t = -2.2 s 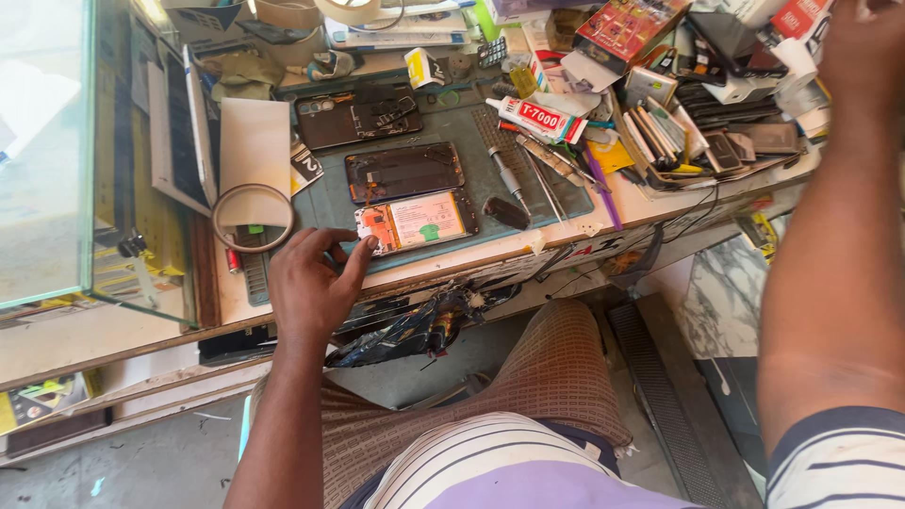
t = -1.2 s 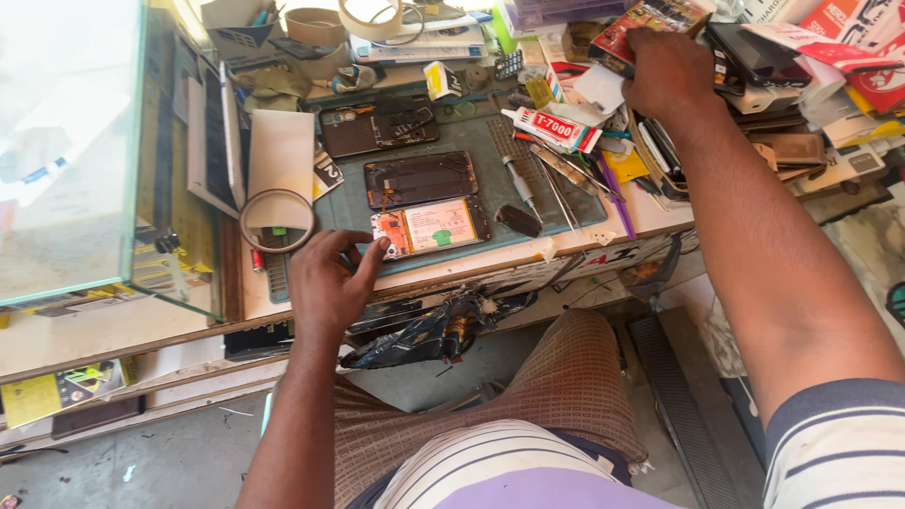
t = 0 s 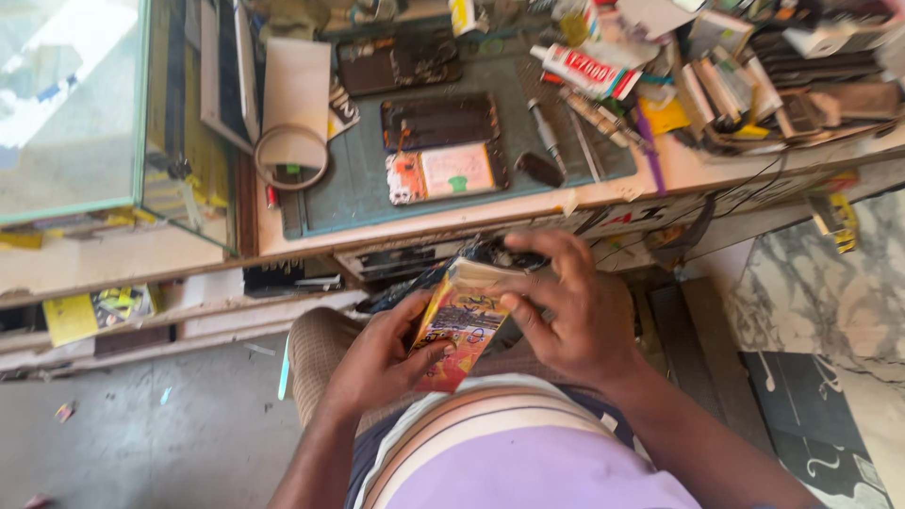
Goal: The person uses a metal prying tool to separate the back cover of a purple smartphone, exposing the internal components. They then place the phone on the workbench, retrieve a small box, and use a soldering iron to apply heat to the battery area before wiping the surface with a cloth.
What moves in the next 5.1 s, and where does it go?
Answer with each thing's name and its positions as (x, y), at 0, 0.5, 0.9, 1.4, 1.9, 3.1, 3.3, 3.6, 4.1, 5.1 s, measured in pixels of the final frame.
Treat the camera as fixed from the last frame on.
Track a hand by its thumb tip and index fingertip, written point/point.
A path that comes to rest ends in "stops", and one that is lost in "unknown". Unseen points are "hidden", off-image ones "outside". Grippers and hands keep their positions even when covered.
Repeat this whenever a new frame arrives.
red and yellow cardboard box: (461, 322) (458, 344) (422, 374) (389, 364) (463, 424) (424, 431) (425, 430) (421, 420) (416, 416) (392, 352)
white CROWN padded sleeve: hidden (487, 311) (515, 290) (551, 272) (492, 273) (481, 339) (483, 337) (484, 330) (476, 326) (491, 299)
replacement phone screen with green film: hidden hidden hidden (472, 277) (424, 248) (554, 194) (549, 197) (539, 209) (485, 260) hidden
left hand: (448, 352)/(450, 302) (444, 374)/(454, 323) (430, 374)/(444, 324) (365, 378)/(381, 349) (460, 331)/(468, 307) (470, 362)/(469, 336) (469, 362)/(464, 336) (468, 350)/(467, 327) (458, 339)/(469, 325) (369, 320)/(396, 311)
right hand: (507, 305)/(500, 290) (495, 340)/(492, 322) (545, 274)/(546, 262) (584, 279)/(577, 253) (526, 306)/(516, 277) (641, 139)/(623, 144) (631, 143)/(614, 144) (605, 154)/(590, 154) (515, 267)/(500, 250) (509, 299)/(502, 286)

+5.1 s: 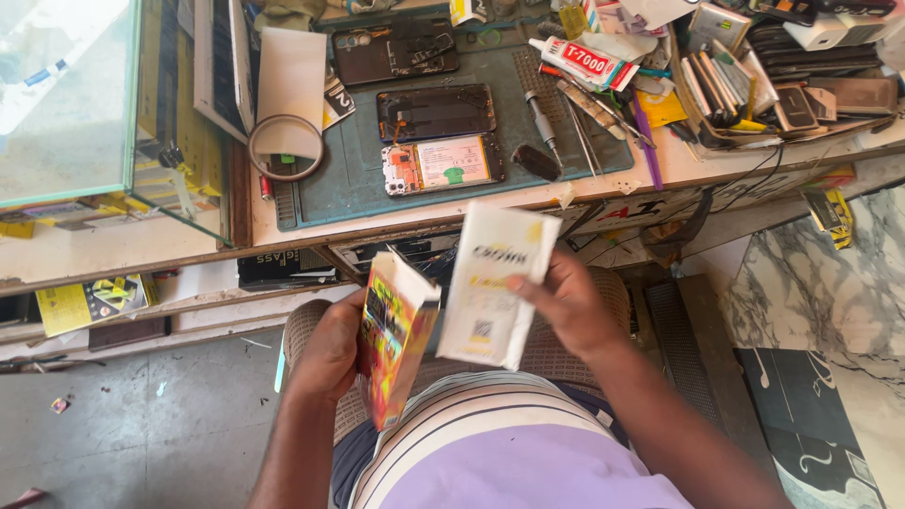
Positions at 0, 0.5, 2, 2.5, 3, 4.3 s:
red and yellow cardboard box: (396, 336) (412, 288) (354, 351) (449, 248) (704, 335) hidden
white CROWN padded sleeve: (496, 286) (484, 300) hidden hidden hidden hidden
grey precision screwdriver: (543, 126) (543, 126) (543, 126) (543, 126) (543, 126) (496, 58)
left hand: (374, 304)/(401, 297) (416, 281)/(408, 250) (346, 347)/(329, 322) (439, 259)/(428, 224) (388, 296)/(390, 277) (415, 206)/(380, 180)
right hand: (514, 286)/(507, 274) (502, 296)/(496, 277) outside (518, 294)/(505, 229) (745, 384)/(754, 353) (503, 91)/(515, 39)

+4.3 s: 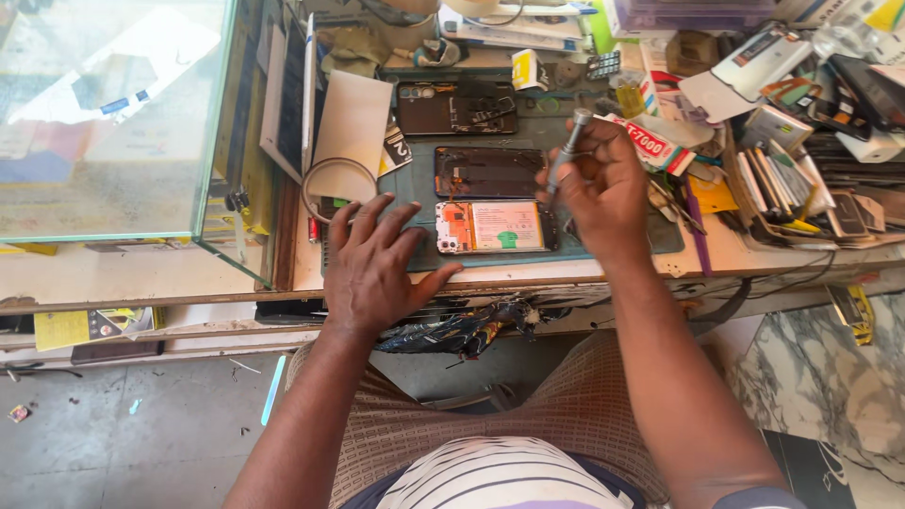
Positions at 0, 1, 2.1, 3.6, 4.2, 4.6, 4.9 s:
grey precision screwdriver: (567, 148) (483, 164) (480, 166) (478, 164) stops
right hand: (556, 169)/(573, 123) (479, 194)/(498, 131) (478, 177)/(475, 133) (469, 186)/(466, 128) (479, 187)/(468, 124) (495, 181)/(469, 120) (489, 180)/(469, 123)

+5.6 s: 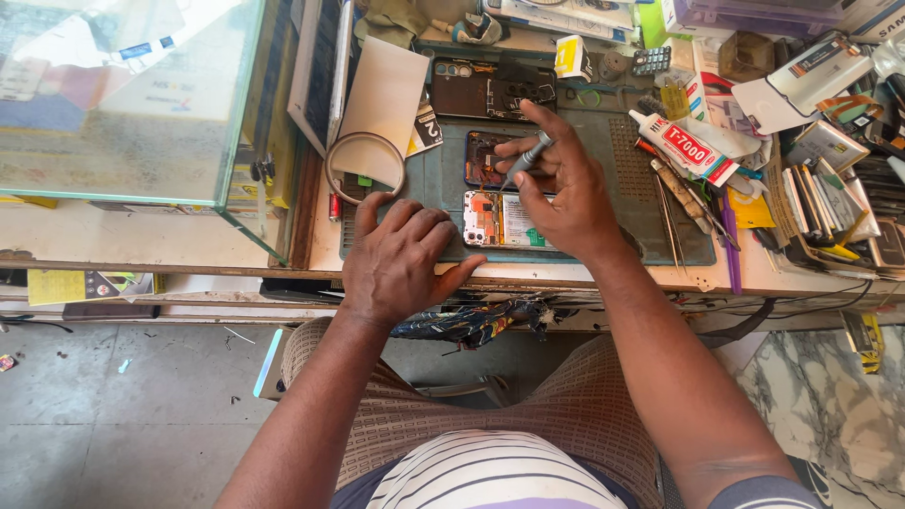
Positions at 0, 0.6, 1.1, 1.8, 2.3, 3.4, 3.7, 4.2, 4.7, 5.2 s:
grey precision screwdriver: (525, 160) (579, 121) (563, 143) (519, 189) (508, 199) (527, 186) (519, 191) (520, 188) stops
right hand: (515, 177)/(526, 103) (563, 127)/(575, 111) (544, 155)/(572, 112) (500, 206)/(523, 148) (500, 205)/(505, 161) (517, 205)/(513, 139) (530, 206)/(511, 143) (532, 204)/(514, 146) (530, 204)/(510, 150) (509, 208)/(530, 129)

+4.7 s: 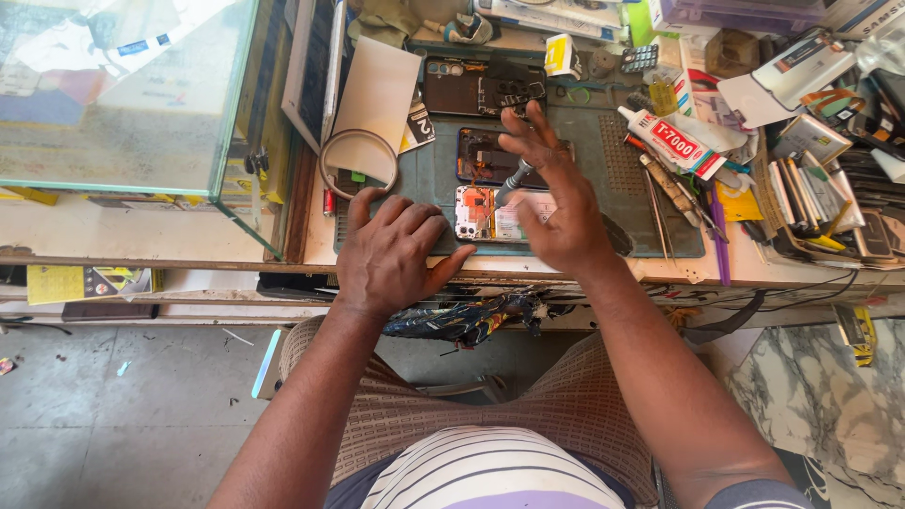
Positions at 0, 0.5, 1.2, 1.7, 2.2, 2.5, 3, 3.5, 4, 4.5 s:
grey precision screwdriver: (513, 180) (517, 180) (573, 118) (532, 184) (513, 204) (516, 200) (521, 199) (512, 203) (507, 206) (518, 200)
right hand: (523, 198)/(502, 144) (503, 203)/(521, 124) (555, 121)/(572, 106) (512, 207)/(541, 146) (496, 222)/(513, 168) (495, 222)/(518, 165) (497, 221)/(526, 161) (495, 216)/(500, 174) (492, 225)/(500, 171) (499, 215)/(504, 164)

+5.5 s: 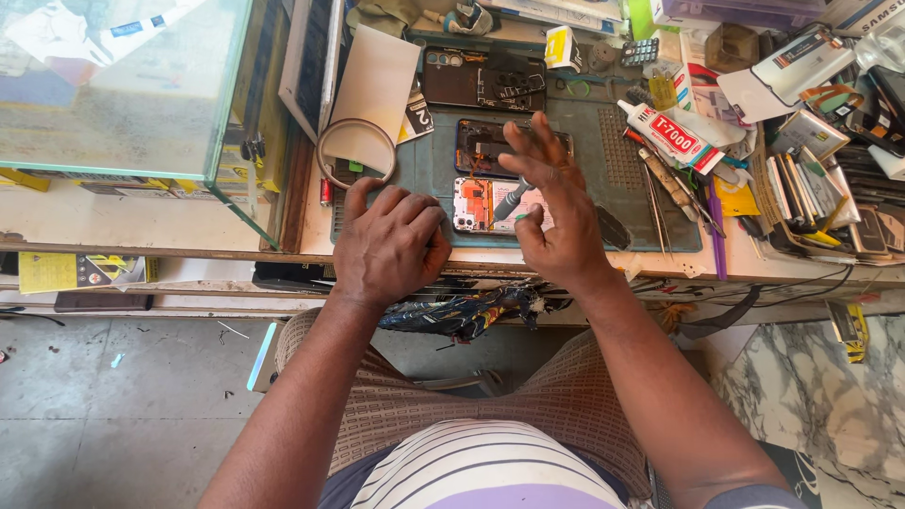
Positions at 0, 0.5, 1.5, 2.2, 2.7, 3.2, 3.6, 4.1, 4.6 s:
grey precision screwdriver: (509, 201) (510, 203) (511, 199) (509, 200) (515, 201) (538, 177) (563, 122) (562, 117) (528, 144)
right hand: (528, 212)/(506, 157) (522, 211)/(508, 161) (526, 212)/(505, 163) (519, 213)/(502, 163) (511, 218)/(513, 160) (531, 195)/(559, 123) (550, 127)/(568, 98) (552, 107)/(566, 102) (531, 160)/(527, 156)

